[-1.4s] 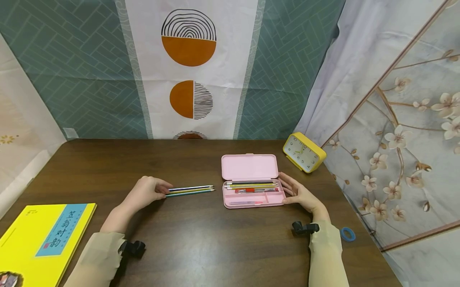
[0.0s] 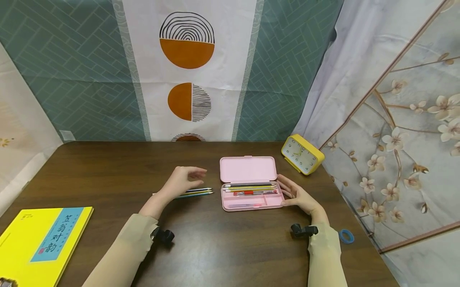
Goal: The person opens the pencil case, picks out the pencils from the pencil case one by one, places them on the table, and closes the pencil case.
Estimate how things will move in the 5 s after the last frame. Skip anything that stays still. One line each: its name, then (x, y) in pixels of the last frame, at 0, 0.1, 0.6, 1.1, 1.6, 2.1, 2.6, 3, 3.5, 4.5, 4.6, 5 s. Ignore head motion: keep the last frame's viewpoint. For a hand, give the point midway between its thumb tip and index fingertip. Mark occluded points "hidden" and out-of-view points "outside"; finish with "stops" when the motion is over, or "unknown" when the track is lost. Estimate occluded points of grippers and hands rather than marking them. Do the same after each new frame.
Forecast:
left hand: (203, 178) (208, 177) (227, 178) (234, 180) (233, 185) (234, 188) (234, 188) (236, 186) stops

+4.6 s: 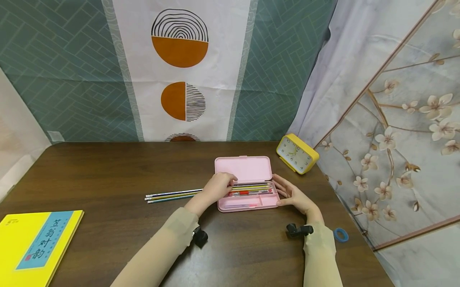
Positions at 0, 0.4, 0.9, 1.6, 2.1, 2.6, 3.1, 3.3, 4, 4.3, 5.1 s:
dark navy pencil: (246, 184) (246, 184) (246, 184) (246, 184) (246, 183) (246, 184) (245, 183) (245, 183) (244, 183) (238, 182) (209, 182)
left hand: (233, 185) (233, 185) (232, 186) (232, 185) (233, 185) (232, 186) (232, 185) (233, 186) (232, 185) (228, 181) (193, 181)

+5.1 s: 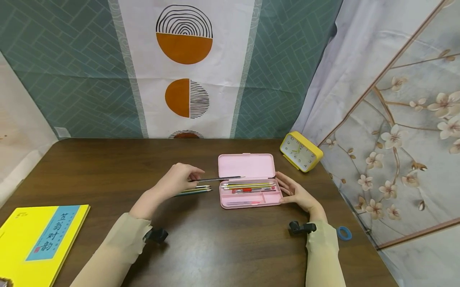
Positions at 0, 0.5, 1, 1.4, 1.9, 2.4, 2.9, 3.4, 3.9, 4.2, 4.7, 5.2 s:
dark navy pencil: (212, 179) (188, 181) (181, 188) (178, 194) (178, 198) stops
left hand: (197, 178) (173, 181) (163, 188) (163, 194) (163, 196) (162, 198) (161, 198) (164, 194) (184, 181) (200, 171) (222, 168) (233, 177)

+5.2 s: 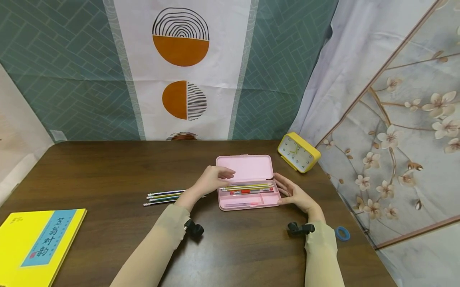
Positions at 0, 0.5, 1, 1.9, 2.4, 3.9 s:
left hand: (231, 179) (232, 189) stops

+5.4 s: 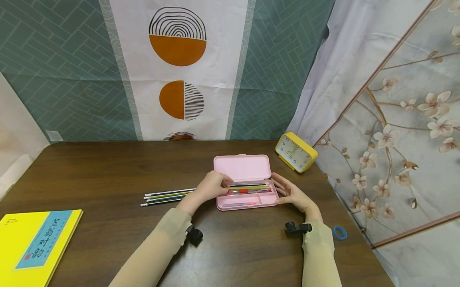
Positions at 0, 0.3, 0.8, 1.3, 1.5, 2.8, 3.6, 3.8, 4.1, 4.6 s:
yellow striped pencil: (244, 187) (244, 186) (238, 186) (228, 182) (217, 179) (175, 199) (168, 203) stops
left hand: (229, 187) (228, 185) (223, 184) (208, 181) (198, 180) (153, 197) (143, 204) (144, 204) (145, 205) (146, 207)

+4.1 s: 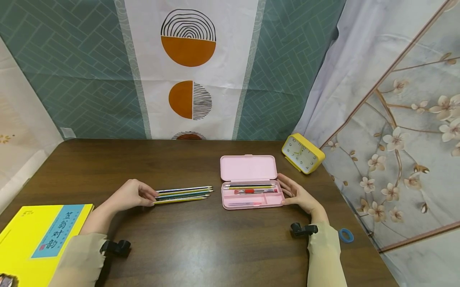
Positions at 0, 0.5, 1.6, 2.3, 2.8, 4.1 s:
left hand: (154, 202) (155, 204) (156, 204) (157, 201) (167, 193) (223, 172)

